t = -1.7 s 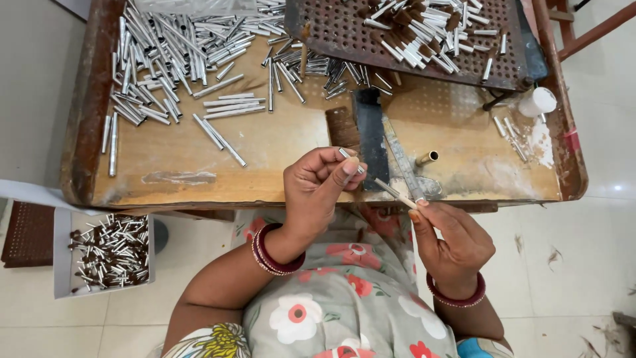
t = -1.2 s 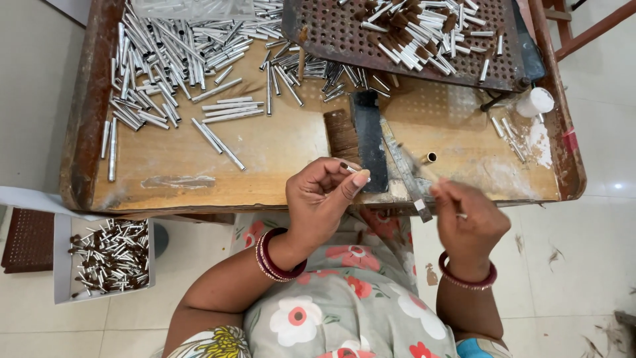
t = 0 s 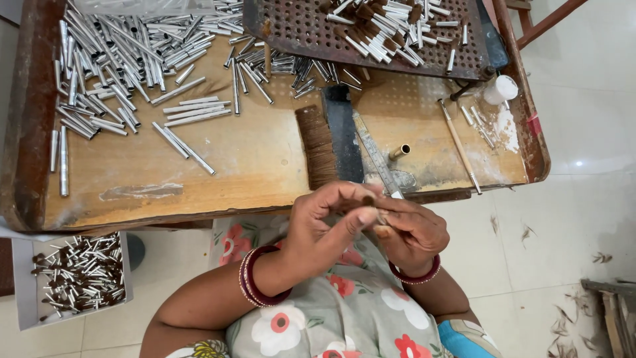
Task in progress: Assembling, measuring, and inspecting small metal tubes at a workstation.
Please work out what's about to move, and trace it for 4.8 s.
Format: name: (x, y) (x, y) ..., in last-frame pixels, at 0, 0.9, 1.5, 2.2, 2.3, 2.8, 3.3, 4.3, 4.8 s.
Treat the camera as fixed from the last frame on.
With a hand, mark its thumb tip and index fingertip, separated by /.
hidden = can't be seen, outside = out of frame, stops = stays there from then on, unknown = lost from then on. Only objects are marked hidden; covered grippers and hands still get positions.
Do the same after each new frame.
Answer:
short silver ferrule with brown bristles: (378, 215) (414, 222) (388, 225) hidden hidden hidden hidden hidden hidden
small tuft of brown bristles: hidden hidden hidden hidden hidden hidden (336, 175) (368, 180) (422, 175)
left hand: (367, 210)/(371, 208) (377, 248)/(367, 233) (392, 227)/(386, 233) (332, 190)/(323, 130) (351, 185)/(321, 125) (303, 186)/(294, 156) (323, 183)/(321, 173) (356, 174)/(352, 186) (388, 169)/(382, 176)
right hand: (377, 225)/(385, 215) (421, 227)/(419, 218) (383, 243)/(398, 241) (361, 181)/(364, 165) (362, 182)/(368, 170) (325, 182)/(328, 175) (345, 168)/(349, 167) (411, 176)/(425, 158) (428, 173)/(429, 175)

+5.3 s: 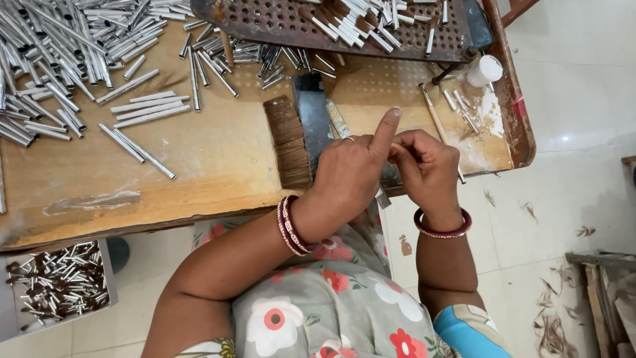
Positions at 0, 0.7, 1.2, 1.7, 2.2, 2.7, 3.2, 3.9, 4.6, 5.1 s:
short silver ferrule tube: hidden hidden hidden hidden hidden hidden hidden (289, 113) (358, 198) (358, 202)
small tuft of brown bristles: (391, 149) (390, 145) (391, 148) (387, 148) (400, 170) (384, 196) (400, 189) (391, 187) (374, 197) (368, 202)
left hand: (375, 158)/(390, 106) (309, 140)/(289, 117) (276, 149)/(269, 149) (280, 159)/(282, 155) (358, 180)/(358, 156) (371, 190)/(367, 198) (270, 123)/(275, 110) (269, 130)/(294, 91) (337, 201)/(345, 189) (344, 204)/(347, 193)
right hand: (395, 142)/(396, 143) (375, 156)/(395, 134) (376, 154)/(392, 147) (385, 147)/(393, 136) (421, 168)/(416, 163) (386, 211)/(387, 178) (402, 186)/(405, 182) (398, 189)/(401, 178) (387, 196)/(381, 191) (363, 211)/(374, 195)

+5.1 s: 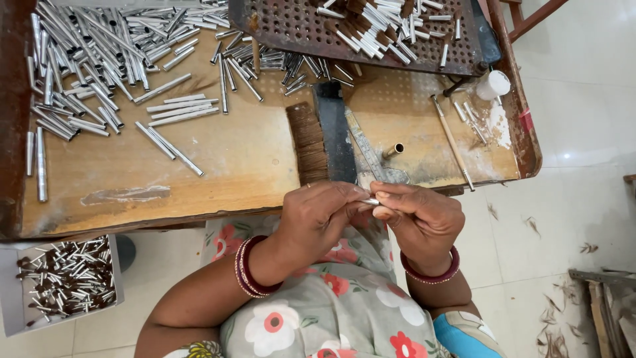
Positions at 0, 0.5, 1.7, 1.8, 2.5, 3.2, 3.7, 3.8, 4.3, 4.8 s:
wooden push rod with metal tips: (453, 142) (453, 142) (375, 198) (370, 193) (430, 153) stops
short silver ferrule tube: (370, 201) (367, 202) (320, 162) (321, 163) (365, 204) (371, 218) (381, 217) (391, 220) (404, 226) (374, 228)
small tuft of brown bristles: (380, 201) (384, 202) hidden hidden (353, 198) (358, 208) (369, 211) (386, 209) (397, 214) (372, 209)
left hand: (356, 203)/(360, 191) (362, 205)/(359, 198) (318, 166)/(317, 162) (319, 167)/(319, 163) (368, 208)/(363, 199) (351, 203)/(360, 203) (376, 229)/(379, 223) (380, 233)/(380, 216) (370, 251)/(360, 238) (379, 225)/(367, 233)
right hand: (374, 210)/(385, 195) (385, 221)/(396, 182) (385, 200)/(397, 196) (382, 199)/(393, 195) (378, 212)/(385, 190) (373, 229)/(379, 216) (380, 233)/(394, 224) (391, 231)/(406, 223) (413, 232)/(408, 225) (374, 246)/(379, 243)

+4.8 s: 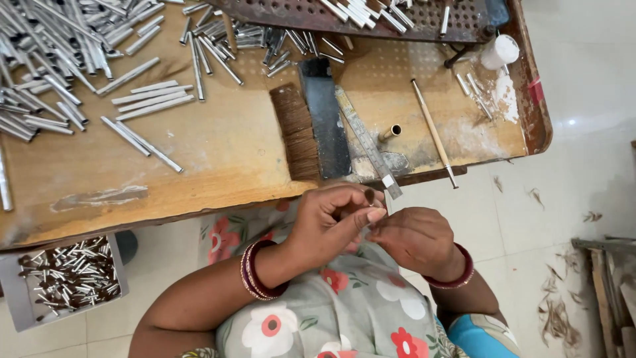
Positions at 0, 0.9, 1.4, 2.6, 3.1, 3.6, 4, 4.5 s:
small tuft of brown bristles: hidden hidden hidden (364, 189) (388, 192) (408, 136) (404, 142) (402, 141)
small brass cylinder mould: (391, 132) (391, 132) (391, 132) (391, 132) (391, 132) (394, 137) (396, 140) (398, 144)
left hand: (377, 213)/(365, 221) (327, 188)/(291, 127) (294, 180)/(287, 154) (360, 193)/(355, 200) (384, 194)/(374, 203) (390, 142)/(406, 93) (387, 151)/(409, 103) (324, 144)/(316, 131)
right hand: (373, 236)/(378, 234) (343, 177)/(350, 163) (313, 168)/(321, 166) (368, 193)/(374, 186) (385, 205)/(391, 186) (416, 131)/(412, 131) (404, 144)/(406, 135) (386, 154)/(399, 129)

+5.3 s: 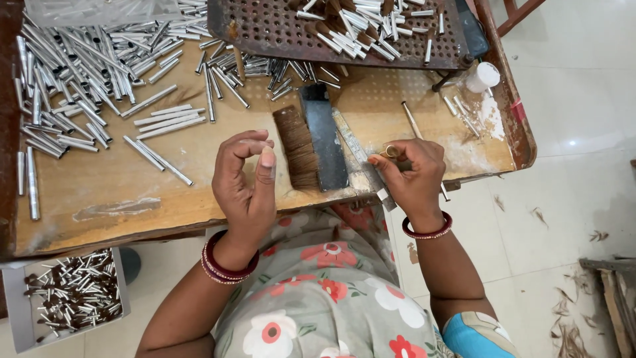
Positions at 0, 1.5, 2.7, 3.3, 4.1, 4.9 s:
short silver ferrule tube: hidden hidden hidden (372, 223) (361, 209) (358, 209)
small tuft of brown bristles: (392, 152) (377, 193) (402, 180) (384, 198) (374, 210) (376, 209)
left hand: (269, 152)/(266, 150) (370, 192)/(368, 200) (168, 59)/(164, 50) (363, 224)/(365, 217) (346, 211)/(349, 203) (347, 213)/(346, 205)
right hand: (370, 158)/(389, 150) (377, 200)/(382, 189) (406, 180)/(408, 174) (395, 194)/(392, 189) (381, 209)/(385, 203) (374, 246)/(396, 184)

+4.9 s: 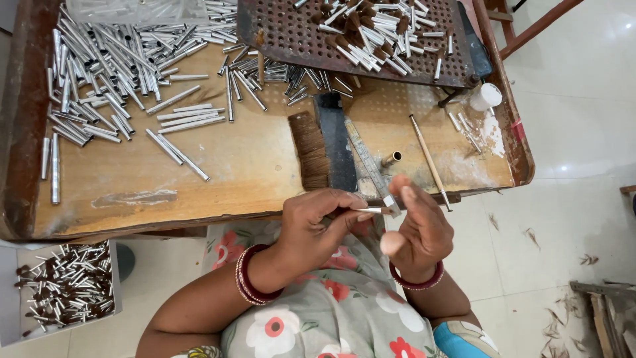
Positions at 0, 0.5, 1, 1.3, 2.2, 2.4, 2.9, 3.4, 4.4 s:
wooden push rod with metal tips: (430, 162) (430, 162) (430, 162) (432, 167) (416, 157) (454, 155) stops
short silver ferrule tube: (371, 210) (374, 214) (341, 179) (328, 168) (335, 176) (363, 206) (367, 220) (373, 220) (402, 230)
small tuft of brown bristles: (388, 211) (386, 215) hidden hidden (322, 171) (355, 202) (355, 212) (370, 213) (396, 219)
left hand: (360, 213)/(359, 205) (367, 219)/(368, 209) (345, 190)/(345, 182) (331, 176)/(332, 166) (338, 184)/(338, 180) (364, 212)/(363, 205) (353, 205)/(357, 206) (371, 225)/(370, 231) (367, 251)/(364, 230)
right hand: (386, 245)/(408, 187) (382, 259)/(391, 192) (422, 154)/(435, 146) (430, 167)/(438, 165) (414, 173)/(421, 170) (372, 229)/(376, 202) (373, 231)/(375, 219) (365, 234)/(373, 225) (411, 239)/(405, 229)

